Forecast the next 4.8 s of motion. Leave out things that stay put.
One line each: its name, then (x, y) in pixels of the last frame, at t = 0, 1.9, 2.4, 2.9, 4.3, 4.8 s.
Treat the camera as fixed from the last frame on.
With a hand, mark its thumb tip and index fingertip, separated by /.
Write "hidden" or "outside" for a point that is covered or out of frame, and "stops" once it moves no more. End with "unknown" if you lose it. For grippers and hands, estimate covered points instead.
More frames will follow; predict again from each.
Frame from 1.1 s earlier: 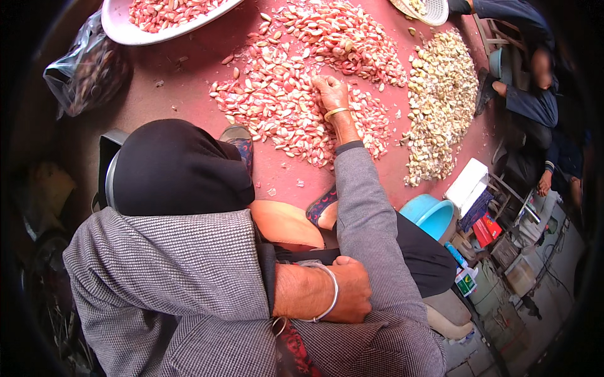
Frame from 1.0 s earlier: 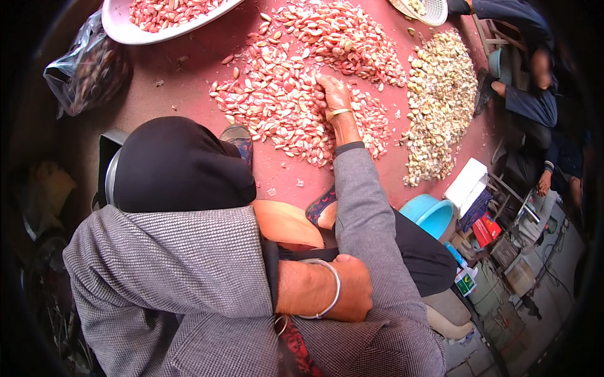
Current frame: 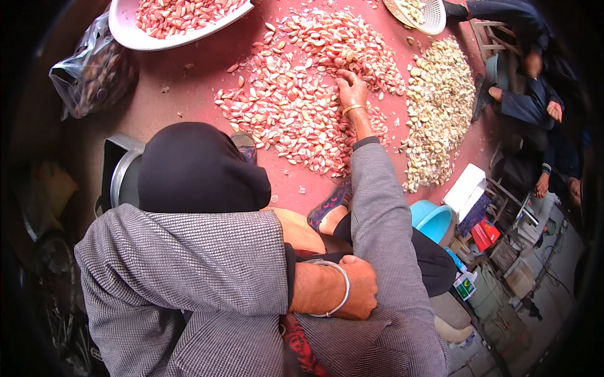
handful of pink garlic cloves: hidden (325, 81) (332, 100) (299, 71) hidden hidden
right hand: (338, 79)/(338, 72) (321, 81)/(326, 78) (332, 86)/(329, 87) (296, 57)/(293, 61) (356, 95)/(351, 87) (359, 94)/(355, 84)

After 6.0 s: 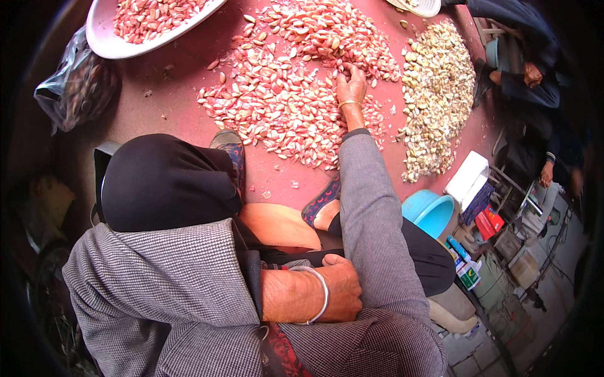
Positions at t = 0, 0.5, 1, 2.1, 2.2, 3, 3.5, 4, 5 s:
handful of pink garlic cloves: (345, 73) (348, 74) (345, 72) (342, 81) (341, 86) (335, 86) (339, 86) (338, 76) hidden
right hand: (342, 74)/(343, 68) (342, 71)/(345, 71) (335, 72)/(341, 76) (339, 80)/(337, 77) (341, 85)/(337, 82) (338, 72)/(333, 78) (340, 78)/(336, 73) (333, 74)/(331, 72) outside

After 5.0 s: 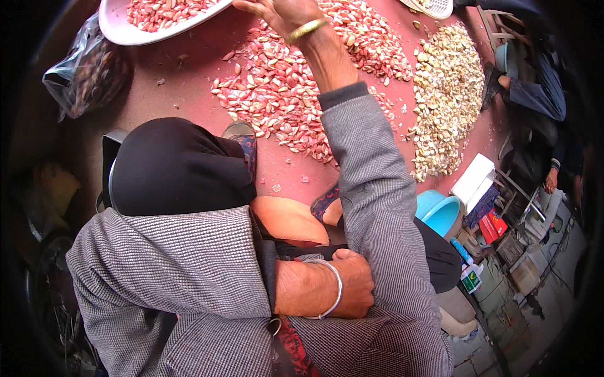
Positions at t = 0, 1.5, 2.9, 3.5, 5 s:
left hand: (337, 304)/(333, 290) (346, 298)/(339, 291) (342, 298)/(339, 282) (346, 294)/(344, 281) (342, 304)/(340, 289)
right hand: outside (357, 73)/(351, 64) (339, 79)/(334, 74) (326, 67)/(331, 65) (313, 61)/(306, 52)

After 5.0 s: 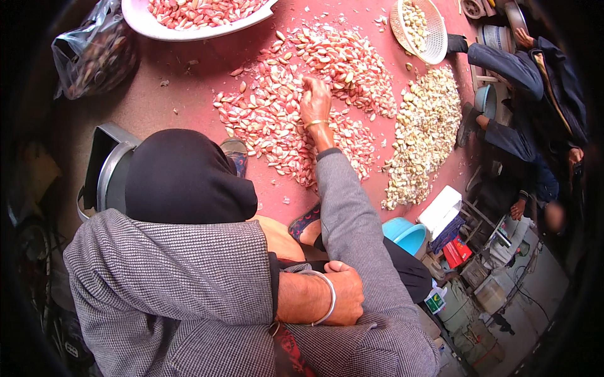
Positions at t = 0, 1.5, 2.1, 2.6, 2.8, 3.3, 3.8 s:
right hand: (311, 90)/(306, 80) (322, 116)/(317, 104) (340, 101)/(343, 100) (343, 110)/(345, 108) (345, 115)/(347, 110) (333, 106)/(337, 105) (333, 104)/(338, 106)

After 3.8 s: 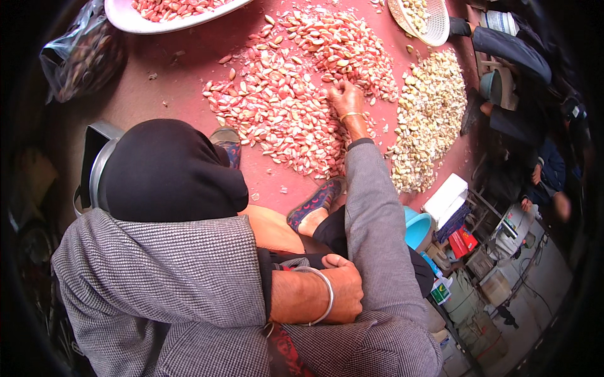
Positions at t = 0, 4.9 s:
right hand: (331, 89)/(336, 91) (316, 99)/(314, 97)

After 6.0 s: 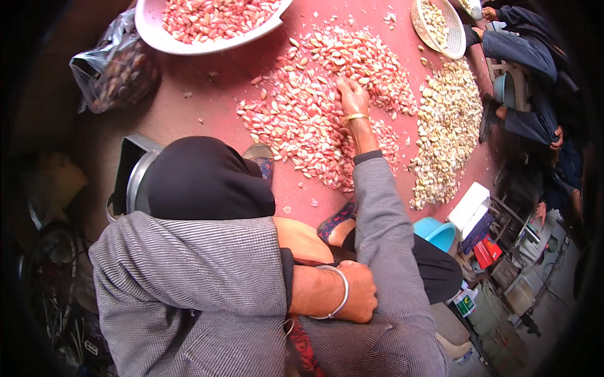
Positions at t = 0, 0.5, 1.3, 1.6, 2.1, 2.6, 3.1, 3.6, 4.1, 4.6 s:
left hand: (343, 313)/(341, 306) (353, 308)/(359, 302) (403, 204)/(405, 132) (427, 375)/(425, 341) (337, 313)/(361, 297) (366, 309)/(352, 316) (308, 277)/(292, 283) (376, 286)/(351, 292) (374, 286)/(361, 295) (368, 305)/(354, 311)
right hand: (338, 80)/(336, 79) (345, 72)/(346, 54) (408, 167)/(406, 160) (370, 212)/(369, 207) (369, 163)/(367, 158) (305, 70)/(306, 53) (306, 86)/(311, 69) (296, 95)/(297, 83) (303, 67)/(309, 62) (281, 25)/(283, 16)

